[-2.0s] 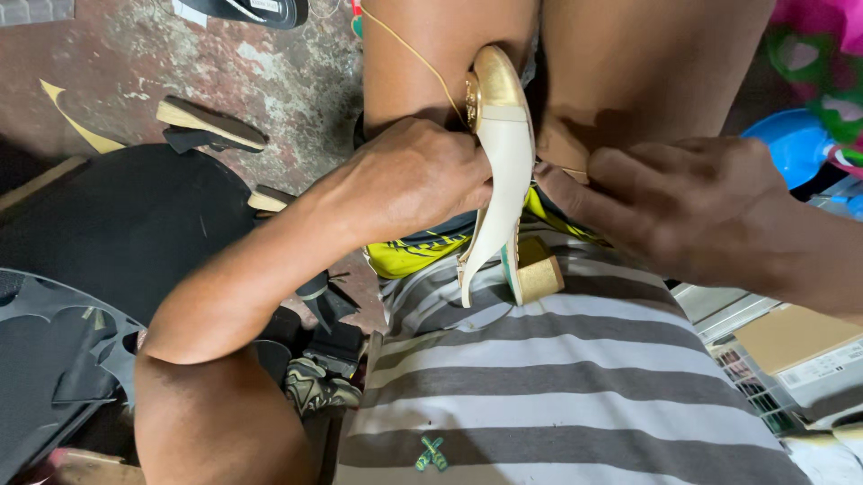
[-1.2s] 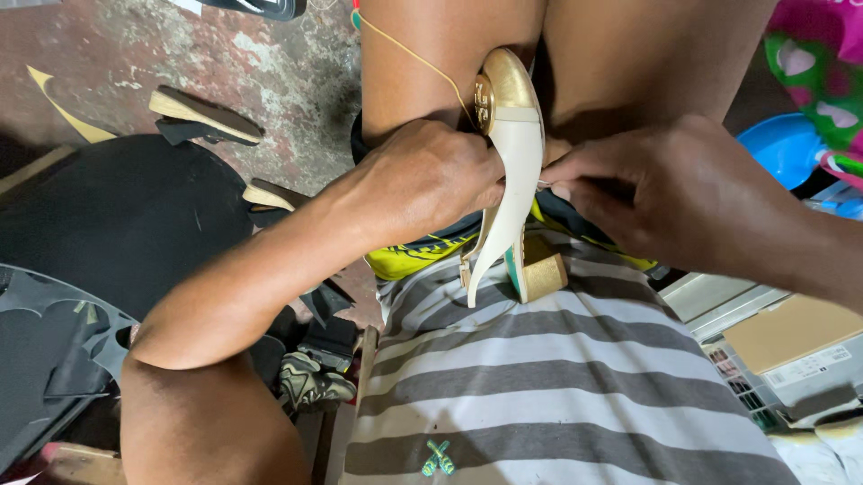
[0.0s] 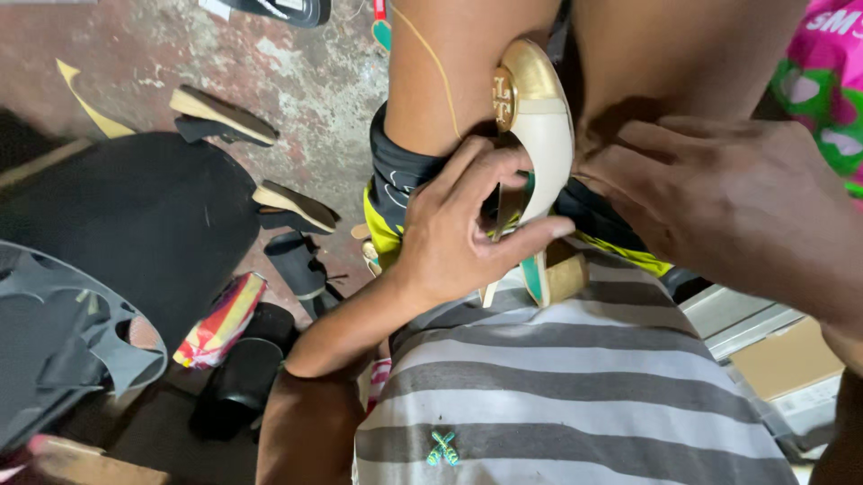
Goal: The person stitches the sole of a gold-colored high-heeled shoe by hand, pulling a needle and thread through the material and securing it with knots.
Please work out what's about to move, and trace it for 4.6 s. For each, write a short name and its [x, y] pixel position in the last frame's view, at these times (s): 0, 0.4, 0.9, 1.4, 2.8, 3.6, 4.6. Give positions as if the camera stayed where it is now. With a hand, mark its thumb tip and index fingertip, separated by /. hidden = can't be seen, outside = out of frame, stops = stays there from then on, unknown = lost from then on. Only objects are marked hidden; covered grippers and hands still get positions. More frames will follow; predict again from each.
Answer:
cream and gold high-heeled shoe: [543, 162] [538, 154] [523, 159] [485, 168] [491, 147] [498, 150] [478, 158]
wooden-handled stitching awl: hidden hidden [567, 163] hidden [512, 166] [529, 170] [498, 181]
golden-yellow thread: [438, 70] [435, 66] [433, 63] [566, 182] [438, 26] [429, 77] [537, 146]
left hand: [557, 228]/[527, 163] [544, 196]/[534, 175] [527, 184]/[516, 172] [428, 172]/[432, 165] [465, 182]/[463, 152] [508, 187]/[490, 159] [466, 186]/[459, 164]
right hand: [598, 200]/[603, 175] [594, 183]/[599, 165] [580, 174]/[640, 141] [625, 146]/[604, 98] [558, 185]/[521, 166] [589, 198]/[546, 158] [547, 207]/[506, 177]

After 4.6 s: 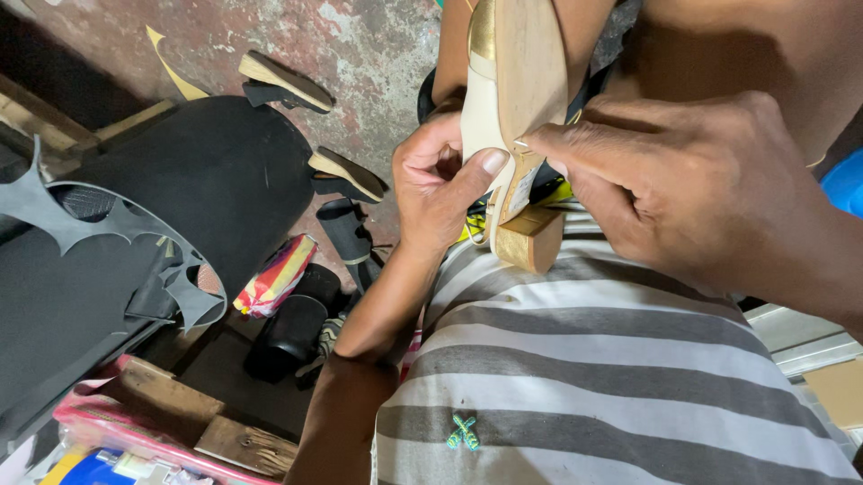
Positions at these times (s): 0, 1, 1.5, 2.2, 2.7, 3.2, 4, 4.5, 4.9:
cream and gold high-heeled shoe: [512, 128] [519, 118] [523, 113] [535, 113] [541, 108] [496, 132] [499, 132] [498, 130] [498, 125]
wooden-handled stitching awl: [526, 144] [542, 137] [543, 140] [559, 144] [602, 108] [661, 58] [488, 146] [499, 142] [519, 142]
golden-yellow thread: [573, 119] [465, 56] [461, 53] [473, 46] [484, 44] [572, 151] [508, 161] [514, 161] [535, 162]
left hand: [498, 156]/[492, 133] [527, 151]/[512, 121] [530, 151]/[515, 120] [540, 155]/[522, 122] [533, 146]/[525, 116] [450, 141]/[459, 124] [467, 154]/[470, 140] [475, 160]/[472, 137] [501, 160]/[490, 125]
right hand: [574, 174]/[535, 140] [596, 179]/[560, 140] [590, 158]/[562, 143] [581, 168]/[601, 150] [566, 146]/[600, 109] [619, 71]/[577, 78] [522, 156]/[494, 133] [533, 158]/[512, 137] [570, 164]/[544, 139]

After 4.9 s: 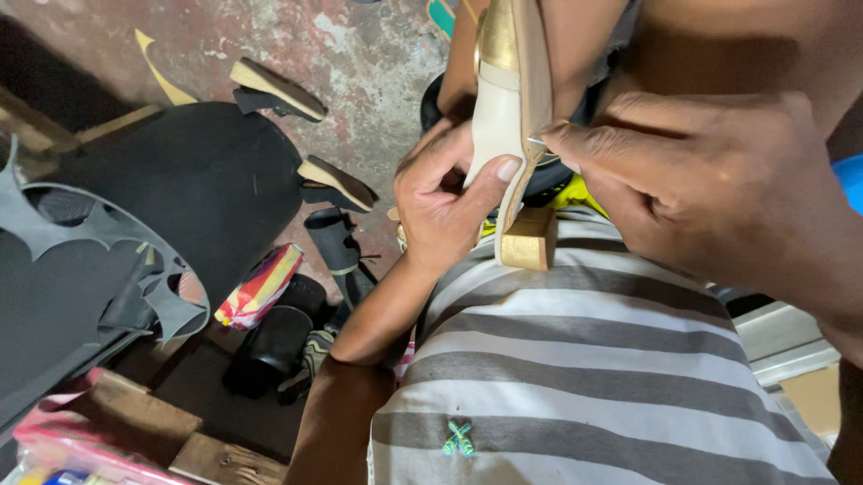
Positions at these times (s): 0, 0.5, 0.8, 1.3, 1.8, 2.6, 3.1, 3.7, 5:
cream and gold high-heeled shoe: [510, 124] [553, 126] [559, 127] [506, 153] [491, 151] [530, 135] [559, 133] [559, 135] [547, 123]
wooden-handled stitching awl: [538, 140] [587, 153] [569, 161] [539, 175] [488, 173] [562, 162] hidden hidden hidden
golden-yellow thread: [546, 162] [492, 57] [466, 66] [559, 209] [527, 164] [473, 88] [465, 96] [472, 98] [590, 166]
left hand: [512, 159]/[502, 123] [555, 168]/[545, 134] [567, 165]/[558, 139] [519, 196]/[501, 157] [468, 189]/[471, 153] [537, 180]/[526, 142] [567, 176]/[554, 140] [566, 173]/[554, 133] [543, 169]/[535, 145]
right hand: [588, 163]/[565, 137] [655, 195]/[611, 138] [665, 210]/[609, 141] [611, 219]/[555, 166] [548, 211]/[485, 158] [637, 228]/[579, 154] [650, 185]/[605, 146] [636, 208]/[591, 153] [632, 176]/[712, 163]

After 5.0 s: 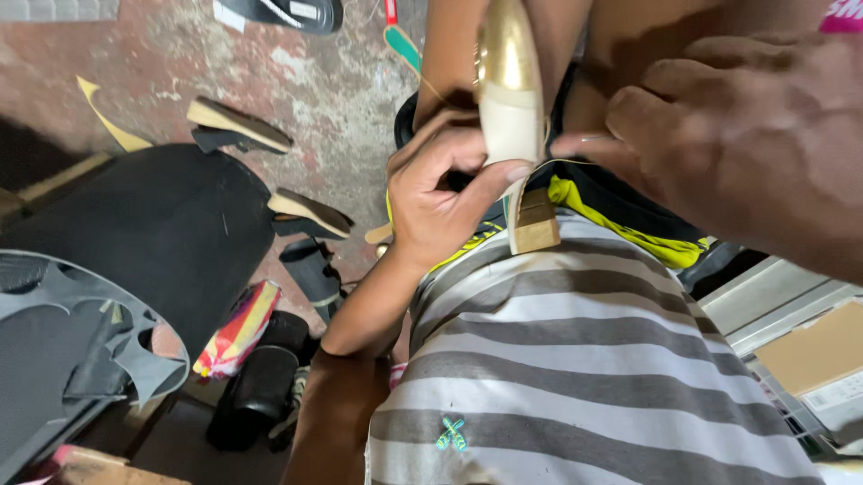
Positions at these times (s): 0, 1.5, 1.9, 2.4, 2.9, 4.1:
cream and gold high-heeled shoe: [512, 124] [404, 127] [465, 103] [499, 145] [512, 160] [533, 133]
wooden-handled stitching awl: hidden hidden outside [722, 177] [568, 191] [563, 163]
golden-yellow thread: [560, 160] [638, 207] [589, 224] [617, 228] [562, 209] [567, 181]
left hand: [515, 169]/[504, 146] outside [397, 115]/[411, 95] [451, 153]/[457, 129] [466, 163]/[469, 146] [540, 174]/[527, 138]
right hand: [602, 165]/[676, 144] outside outside [733, 174]/[766, 152] [579, 189]/[557, 176] [630, 182]/[577, 160]

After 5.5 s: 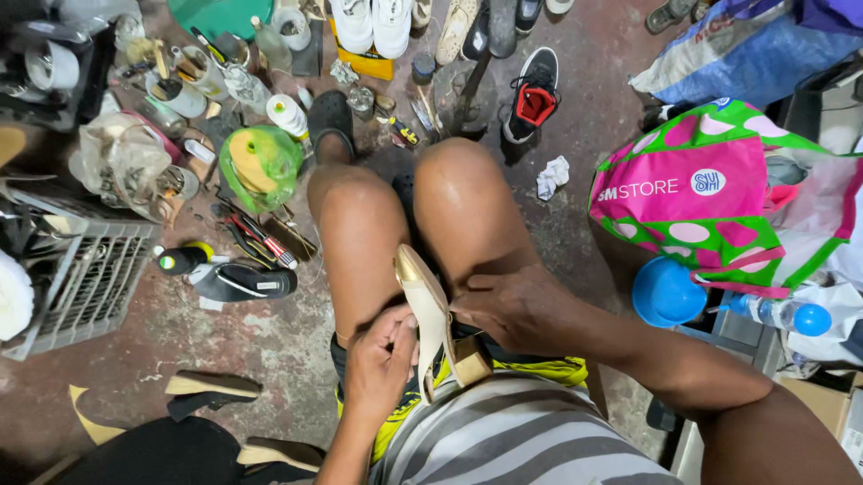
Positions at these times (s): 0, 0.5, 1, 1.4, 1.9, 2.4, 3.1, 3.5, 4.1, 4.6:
cream and gold high-heeled shoe: [431, 317] [429, 318] [434, 316] [435, 319] [444, 308] [425, 297] [422, 297] [431, 283] stops
wooden-handled stitching awl: hidden hidden hidden hidden hidden [451, 299] [459, 306] [462, 307] [468, 309] [473, 311]
golden-yellow thread: hidden hidden hidden hidden hidden [466, 335] [470, 335] [466, 298] [475, 300] [475, 322]
left hand: [408, 321]/[420, 310] [417, 320]/[429, 315] [426, 319]/[433, 320] [432, 323]/[440, 321] [430, 310]/[438, 311] [443, 287]/[401, 290] [437, 288]/[398, 288] [446, 309]/[429, 292] [466, 310]/[460, 295] [459, 305]/[455, 296]
right hand: [472, 318]/[458, 310] [469, 322]/[460, 309] [478, 332]/[467, 317] [454, 325]/[475, 311] [458, 316]/[488, 297] [472, 314]/[462, 291] [461, 319]/[479, 295] [498, 302]/[507, 293] [498, 305]/[505, 295] [500, 305]/[486, 295]

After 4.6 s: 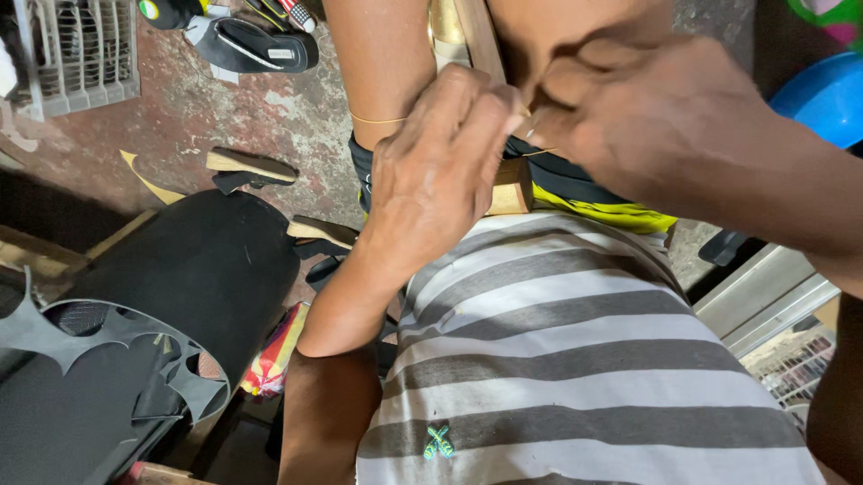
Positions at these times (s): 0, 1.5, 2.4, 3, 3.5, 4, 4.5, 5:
cream and gold high-heeled shoe: [475, 65] [467, 84] [457, 132] [473, 113] [484, 119] [485, 118] [491, 116] [493, 119]
wooden-handled stitching awl: [533, 132] [525, 155] hidden hidden [567, 155] [567, 158] [550, 132] [547, 135]
golden-yellow thread: [533, 151] [510, 150] [584, 84] [570, 104] [551, 124] [532, 133] [411, 114] [529, 125]
left hand: [511, 119]/[506, 100] [489, 164]/[507, 99] [514, 204]/[498, 92] [520, 171]/[468, 58] [505, 162]/[461, 76] [442, 142]/[439, 101] [331, 92]/[307, 125] [473, 133]/[439, 137]
right hand: [580, 126]/[560, 106] [548, 181]/[557, 170] outside [695, 91]/[695, 51] [580, 142]/[567, 89] [516, 184]/[535, 100] [490, 149]/[521, 75] [490, 157]/[523, 70]

